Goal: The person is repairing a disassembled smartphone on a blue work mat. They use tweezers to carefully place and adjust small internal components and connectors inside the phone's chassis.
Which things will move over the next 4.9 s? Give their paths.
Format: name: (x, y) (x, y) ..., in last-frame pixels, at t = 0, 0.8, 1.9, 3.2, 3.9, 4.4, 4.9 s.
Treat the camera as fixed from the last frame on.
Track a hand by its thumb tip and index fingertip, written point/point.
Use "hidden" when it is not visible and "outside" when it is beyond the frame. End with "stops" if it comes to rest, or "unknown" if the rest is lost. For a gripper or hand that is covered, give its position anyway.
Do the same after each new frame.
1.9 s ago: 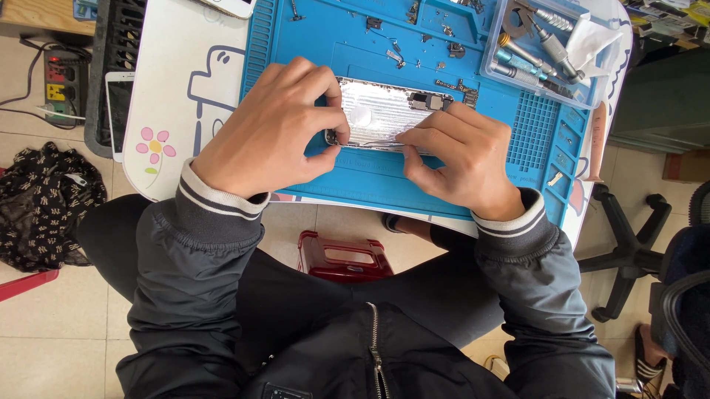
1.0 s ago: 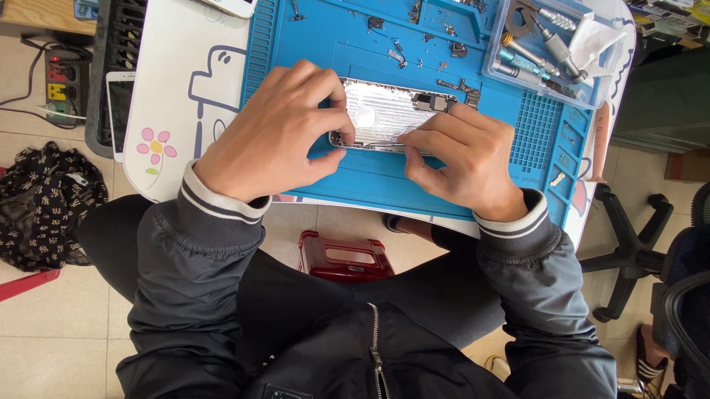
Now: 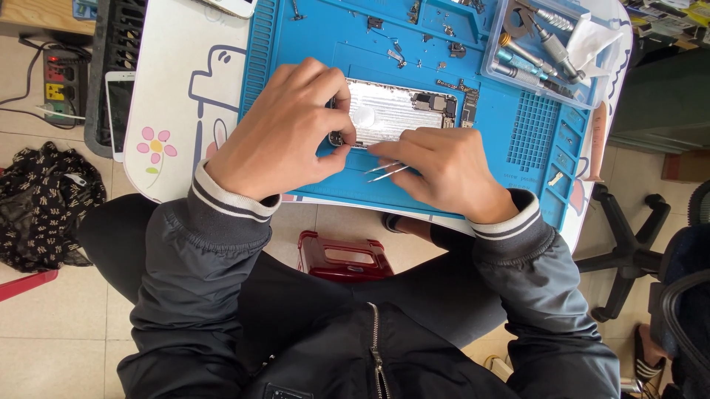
curved metal tweezers: (397, 167) (389, 154) (386, 151) (389, 153) (397, 153) (387, 157) (390, 154)

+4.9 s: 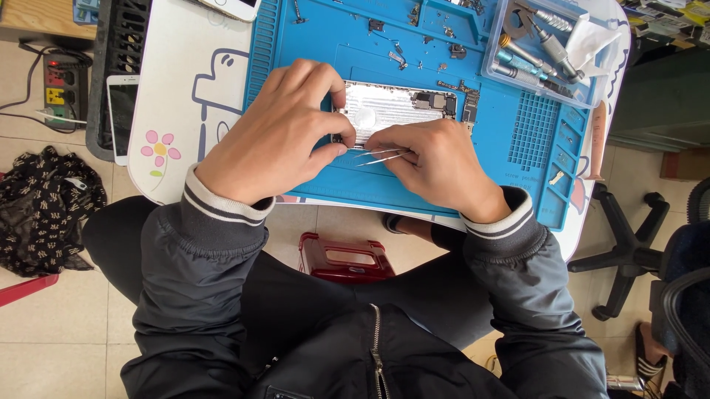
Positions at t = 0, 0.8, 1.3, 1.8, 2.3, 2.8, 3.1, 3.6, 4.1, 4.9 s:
silver phone chassis: (392, 114) (397, 116) (405, 120) (408, 125) (414, 135) (420, 136) (422, 134) stops
curved metal tweezers: (393, 155) (409, 156) (405, 167) (402, 177) (524, 186) (598, 226) (578, 176) (582, 136) (568, 138) (566, 138)
left hand: (349, 144)/(341, 142) (354, 142)/(340, 151) (350, 141)/(381, 95) (367, 145)/(384, 108) (360, 140)/(380, 124) (372, 134)/(390, 120) (374, 139)/(395, 118) (377, 139)/(396, 113) stops
right hand: (386, 147)/(368, 145) (409, 153)/(378, 150) (398, 157)/(380, 153) (413, 154)/(377, 154) (530, 196)/(542, 197) (585, 216)/(583, 210) (545, 170)/(557, 169) (550, 121)/(554, 133) (546, 124)/(548, 133) (542, 125)/(542, 134)

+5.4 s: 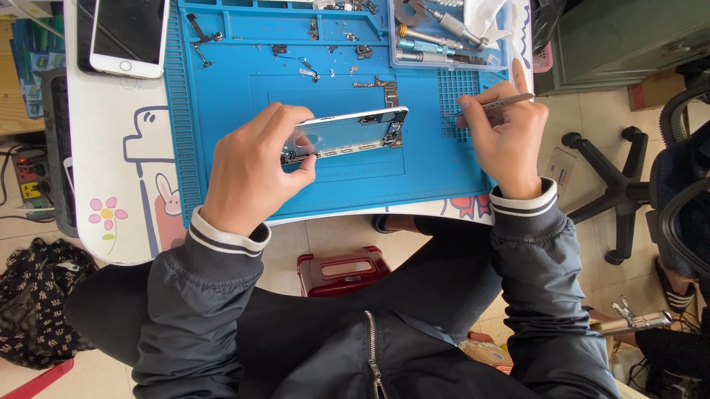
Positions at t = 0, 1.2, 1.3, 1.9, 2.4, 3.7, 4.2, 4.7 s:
silver phone chassis: (345, 133) (342, 134) (343, 134) (345, 133) (346, 137) (344, 127) (316, 133) (319, 134)
curved metal tweezers: (495, 104) (362, 151) (363, 150) (365, 151) (462, 163) (436, 163) hidden hidden
gray precision screwdriver: (454, 24) (454, 24) (454, 24) (454, 24) (454, 24) (483, 9) (320, 141) (327, 132)
left hand: (310, 154)/(314, 123) (303, 151)/(310, 127) (303, 151)/(310, 128) (307, 153)/(312, 127) (301, 151)/(311, 130) stops
right hand: (463, 89)/(466, 106) (344, 140)/(336, 167) (345, 140)/(336, 168) (346, 139)/(336, 166) (448, 143)/(442, 135) outside/(516, 8) (324, 134)/(303, 106) (326, 125)/(307, 103)

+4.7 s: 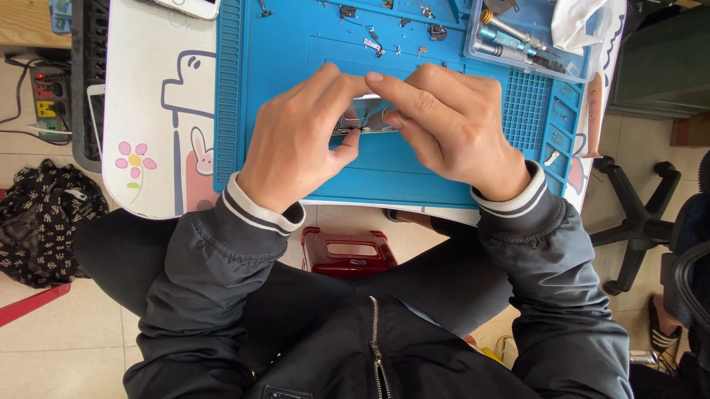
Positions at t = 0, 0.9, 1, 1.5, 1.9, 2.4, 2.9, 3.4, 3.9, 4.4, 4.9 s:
gray precision screwdriver: (390, 117) (382, 123) (380, 123) (382, 102) (384, 83) (392, 85) stops
left hand: (347, 124)/(370, 92) (348, 125)/(366, 97) (347, 123)/(365, 99) (349, 122)/(354, 99) (348, 124)/(355, 96) (330, 103)/(349, 101) (344, 116)/(349, 129) (343, 110)/(345, 137) (351, 107)/(347, 131) (352, 107)/(351, 127) (343, 109)/(341, 134)
right hand: (388, 108)/(375, 79) (385, 114)/(373, 95) (381, 114)/(374, 99) (384, 82)/(362, 75) (378, 78)/(352, 69) (373, 83)/(354, 60) (376, 87)/(360, 86) (368, 87)/(357, 80) (378, 82)/(360, 72) (373, 84)/(356, 76) (369, 86)/(359, 82)

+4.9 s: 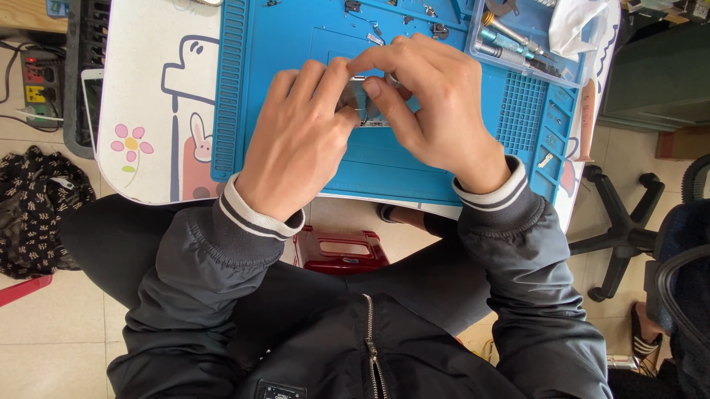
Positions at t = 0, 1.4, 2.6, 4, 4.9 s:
silver phone chassis: (362, 104) (368, 103) (395, 103) (385, 100) (391, 104)
curved metal tweezers: hidden hidden (465, 173) (465, 173) (537, 199)
gray precision screwdriver: (393, 80) (393, 74) (588, 19) (530, 30) (530, 30)
left hand: (339, 101)/(336, 126) (333, 100)/(331, 134) (339, 101)/(332, 128) (317, 113)/(349, 99) (334, 106)/(355, 102)
right hand: (366, 75)/(356, 72) (382, 69)/(361, 58) (610, 18)/(600, 16) (454, 135)/(459, 152) (530, 181)/(535, 185)

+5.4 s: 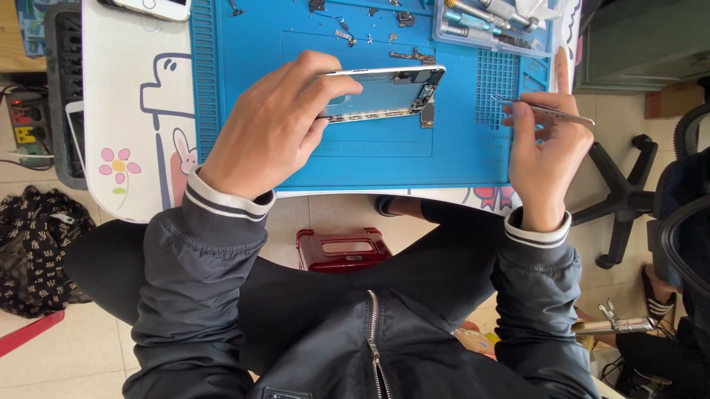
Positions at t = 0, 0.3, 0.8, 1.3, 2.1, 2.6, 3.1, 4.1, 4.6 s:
curved metal tweezers: (544, 111) (530, 109) (524, 117) (525, 117) (522, 120) (528, 123) (526, 117) (352, 134) (346, 133)
left hand: (315, 107)/(348, 88) (317, 104)/(347, 89) (314, 108)/(347, 92) (317, 108)/(347, 90) (321, 107)/(348, 90) (321, 107)/(348, 90) (316, 109)/(347, 92) (314, 116)/(340, 79) (304, 113)/(333, 81)
right hand: (523, 99)/(523, 98) (511, 102)/(506, 104) (504, 102)/(497, 108) (505, 102)/(499, 108) (504, 104)/(498, 107) (508, 102)/(499, 109) (500, 107)/(495, 107) (355, 125)/(354, 150) (351, 124)/(348, 140)

